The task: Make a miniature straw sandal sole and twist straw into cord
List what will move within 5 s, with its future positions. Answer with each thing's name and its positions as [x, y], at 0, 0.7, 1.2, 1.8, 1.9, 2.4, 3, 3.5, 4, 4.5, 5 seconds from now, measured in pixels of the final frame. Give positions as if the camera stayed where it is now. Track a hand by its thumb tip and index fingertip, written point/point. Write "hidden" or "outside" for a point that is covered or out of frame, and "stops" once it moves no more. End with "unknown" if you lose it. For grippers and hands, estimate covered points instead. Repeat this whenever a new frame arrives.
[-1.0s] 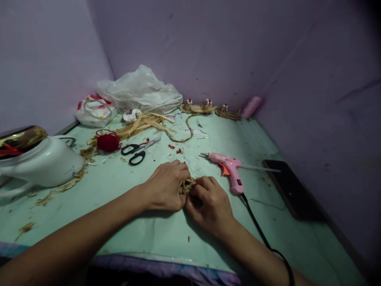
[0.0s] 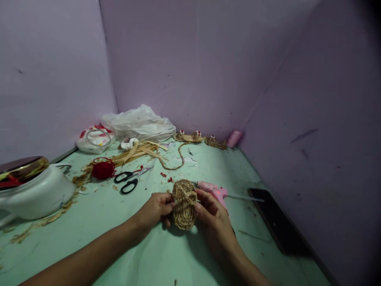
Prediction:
miniature woven straw sandal: [184, 204] [184, 207] [184, 206] [183, 205] [181, 201] [186, 203] [183, 205] [182, 208] [185, 201] [185, 194] [185, 194]
left hand: [181, 205]/[182, 207] [184, 211]/[186, 207] [183, 211]/[185, 208] [183, 206]/[184, 205] [181, 204]/[182, 203] [176, 195]/[177, 200] [177, 195]/[173, 203] [177, 198]/[174, 205] [183, 205]/[179, 208] [184, 208]/[182, 210] [185, 212]/[180, 218]
right hand: [196, 203]/[196, 193] [193, 204]/[194, 199] [195, 204]/[194, 199] [194, 205]/[192, 194] [192, 208]/[189, 196] [190, 207]/[188, 200] [189, 210]/[187, 203] [188, 210]/[186, 204] [192, 205]/[190, 196] [190, 206]/[186, 200] [188, 208]/[185, 210]

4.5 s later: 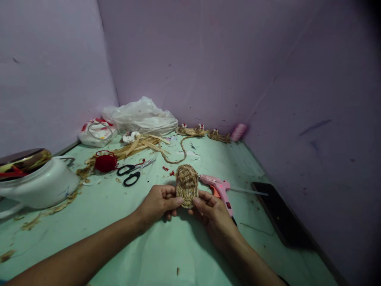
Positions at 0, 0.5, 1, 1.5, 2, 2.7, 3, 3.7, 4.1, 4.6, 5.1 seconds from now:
miniature woven straw sandal: [187, 186] [187, 186] [187, 186] [187, 185] [188, 186] [188, 186] [185, 190] [181, 204] [182, 205] [184, 205] [180, 207]
left hand: [186, 200]/[184, 202] [187, 204]/[182, 210] [188, 203]/[182, 209] [188, 203]/[181, 209] [185, 205]/[181, 207] [188, 204]/[182, 209] [184, 192]/[178, 202] [172, 218]/[184, 191] [179, 215]/[183, 203] [180, 209]/[183, 208] [176, 210]/[184, 206]
right hand: [192, 198]/[189, 193] [190, 200]/[187, 202] [188, 203]/[186, 202] [188, 204]/[189, 202] [187, 208]/[188, 204] [188, 202]/[186, 203] [187, 204]/[186, 207] [192, 213]/[191, 198] [187, 217]/[181, 207] [187, 216]/[183, 209] [188, 217]/[181, 214]

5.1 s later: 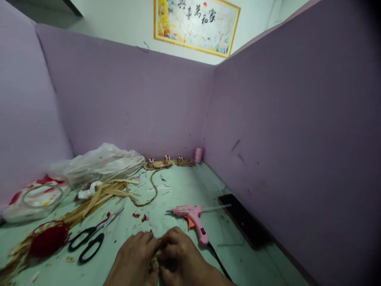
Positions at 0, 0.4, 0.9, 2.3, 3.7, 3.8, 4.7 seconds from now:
miniature woven straw sandal: [157, 259] [160, 248] [163, 227] [162, 277] [162, 240] [162, 242] [163, 238]
left hand: [153, 265]/[161, 255] [156, 262]/[159, 263] [139, 229]/[134, 216] [163, 278]/outside [154, 235]/[159, 222] [151, 228]/[153, 218] [150, 229]/[151, 235]
right hand: [166, 268]/[158, 268] [166, 267]/[160, 270] [175, 234]/[176, 236] [166, 254]/[165, 254] [166, 239]/[166, 214] [167, 240]/[166, 216] [167, 237]/[171, 215]

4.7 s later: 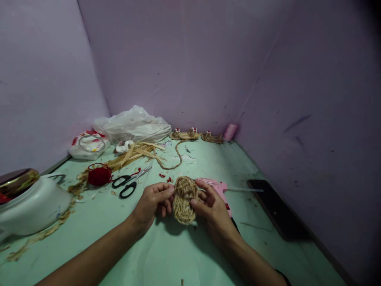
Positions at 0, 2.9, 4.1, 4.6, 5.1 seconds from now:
miniature woven straw sandal: [185, 199] [201, 142] stops
black-handled scissors: [130, 182] [129, 169] [125, 164] [117, 176] [117, 176]
pink hot glue gun: [218, 188] [218, 188] hidden [218, 171] [211, 161]
left hand: [176, 190]/[175, 194] [119, 182]/[125, 182] [123, 181]/[127, 181] [144, 156]/[146, 160] [156, 151]/[154, 149]

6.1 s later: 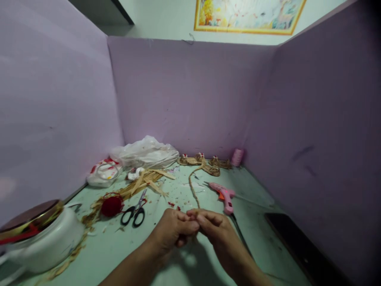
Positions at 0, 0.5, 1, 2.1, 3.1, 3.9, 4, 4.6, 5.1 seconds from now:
black-handled scissors: [136, 211] [136, 211] [136, 211] [139, 181] [147, 181] stops
braided straw cord: [197, 202] hidden hidden [192, 229] [187, 218] [191, 220] [188, 221] [189, 223] [190, 223]
red yarn ball: [111, 206] [117, 206] [119, 203] stops
red yarn strand: hidden hidden hidden [139, 206] [143, 219] [139, 214] [140, 214] [148, 212] [151, 215]
left hand: [203, 224]/[193, 237] [116, 195]/[128, 191] [118, 188]/[129, 180] [134, 186]/[133, 182] [176, 235]/[177, 246] [179, 217]/[178, 225] [181, 220]/[181, 221] [186, 229]/[179, 242] [186, 223]/[180, 240]

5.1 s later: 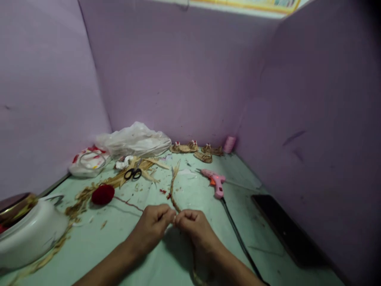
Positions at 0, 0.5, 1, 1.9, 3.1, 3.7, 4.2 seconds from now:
left hand: [173, 212]/[167, 229] [176, 222]/[177, 222] [174, 224]/[174, 228] [171, 220]/[170, 230] [169, 225]/[170, 231] [172, 235]/[171, 244] [174, 227]/[172, 241]
right hand: [173, 222]/[175, 227] [174, 223]/[176, 228] [172, 227]/[175, 231] [173, 215]/[174, 220] [172, 228]/[172, 236] [178, 219]/[178, 226] [178, 216]/[180, 222]

